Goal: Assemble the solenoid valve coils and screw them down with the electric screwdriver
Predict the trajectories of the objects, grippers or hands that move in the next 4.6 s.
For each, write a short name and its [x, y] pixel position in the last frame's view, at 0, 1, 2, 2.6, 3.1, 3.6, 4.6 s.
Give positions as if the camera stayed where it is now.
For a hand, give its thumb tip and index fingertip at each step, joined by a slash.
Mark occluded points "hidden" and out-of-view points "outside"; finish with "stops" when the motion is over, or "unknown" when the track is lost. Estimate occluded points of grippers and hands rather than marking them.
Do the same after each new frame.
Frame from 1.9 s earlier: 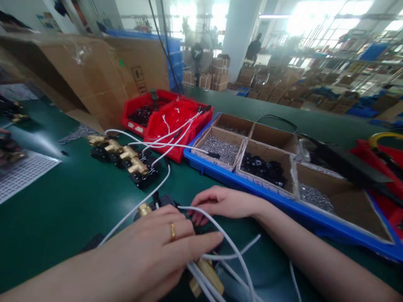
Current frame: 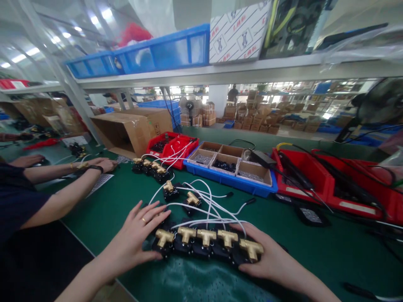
row of seven brass and black solenoid valves: [187, 238] [196, 239] [226, 268] stops
brass and black solenoid valve with white cable: [170, 190] [170, 190] [170, 190] [170, 190] [176, 191] [182, 191] [186, 189]
brass and black solenoid valve with white cable: [193, 201] [193, 201] [193, 201] [193, 201] [191, 199] [206, 202] [203, 202]
left hand: [159, 254]/[168, 214] [157, 214]/[150, 207] [162, 207]/[157, 202] [149, 202]/[147, 195] unknown
right hand: [244, 268]/[230, 227] [254, 287]/[235, 230] [292, 243]/[292, 251] [250, 197]/[243, 193] [183, 204]/[195, 199] [204, 206]/[204, 192] [206, 216]/[200, 197]

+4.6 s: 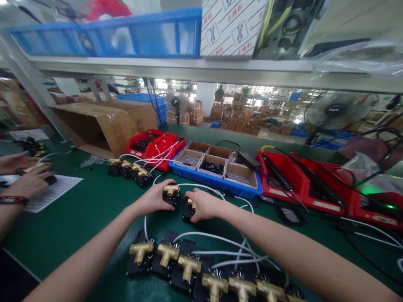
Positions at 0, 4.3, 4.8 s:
row of seven brass and black solenoid valves: [215, 287] [215, 287] outside
right hand: [192, 224]/[187, 203] outside outside

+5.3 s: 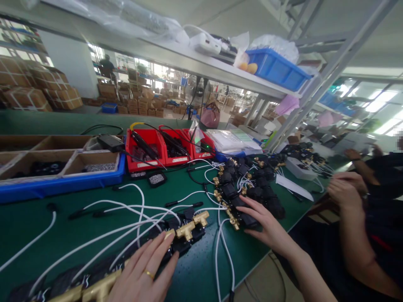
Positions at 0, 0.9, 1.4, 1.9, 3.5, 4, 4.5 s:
row of seven brass and black solenoid valves: [170, 240] [124, 293] [117, 299] [153, 267] hidden hidden hidden
black solenoid valve assembly with brass fitting: [244, 217] [244, 227] [244, 227] hidden hidden hidden hidden
left hand: [162, 272]/[178, 254] [176, 263]/[184, 244] outside outside unknown
right hand: [248, 227]/[237, 209] [195, 262]/[184, 243] outside/[103, 293] outside outside outside outside

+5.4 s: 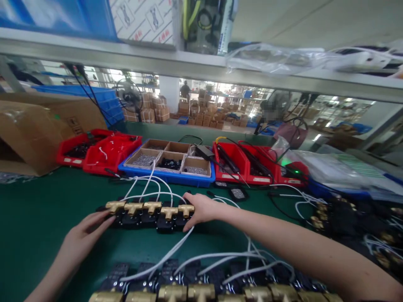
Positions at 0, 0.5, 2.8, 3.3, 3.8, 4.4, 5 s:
row of seven brass and black solenoid valves: [230, 287] [230, 287] [230, 287] [230, 287] [230, 287] [218, 270] [219, 270]
row of five brass and black solenoid valves: [151, 214] [168, 215] [201, 216] stops
black electric screwdriver: [227, 160] [227, 160] [272, 143] hidden hidden hidden hidden
left hand: [115, 216]/[113, 215] [128, 217]/[125, 216] unknown
right hand: [184, 236]/[183, 204] [230, 217]/[218, 194] [259, 133]/[255, 138] unknown

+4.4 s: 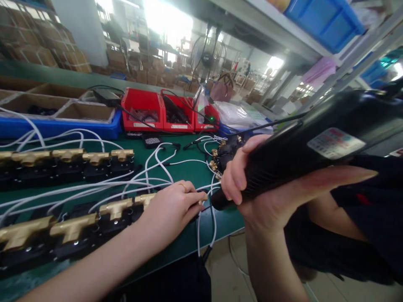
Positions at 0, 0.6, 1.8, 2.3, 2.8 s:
left hand: [201, 205]/[206, 203] [197, 201]/[200, 201] [199, 204]/[205, 202] [193, 196]/[199, 208] [189, 199]/[193, 212]

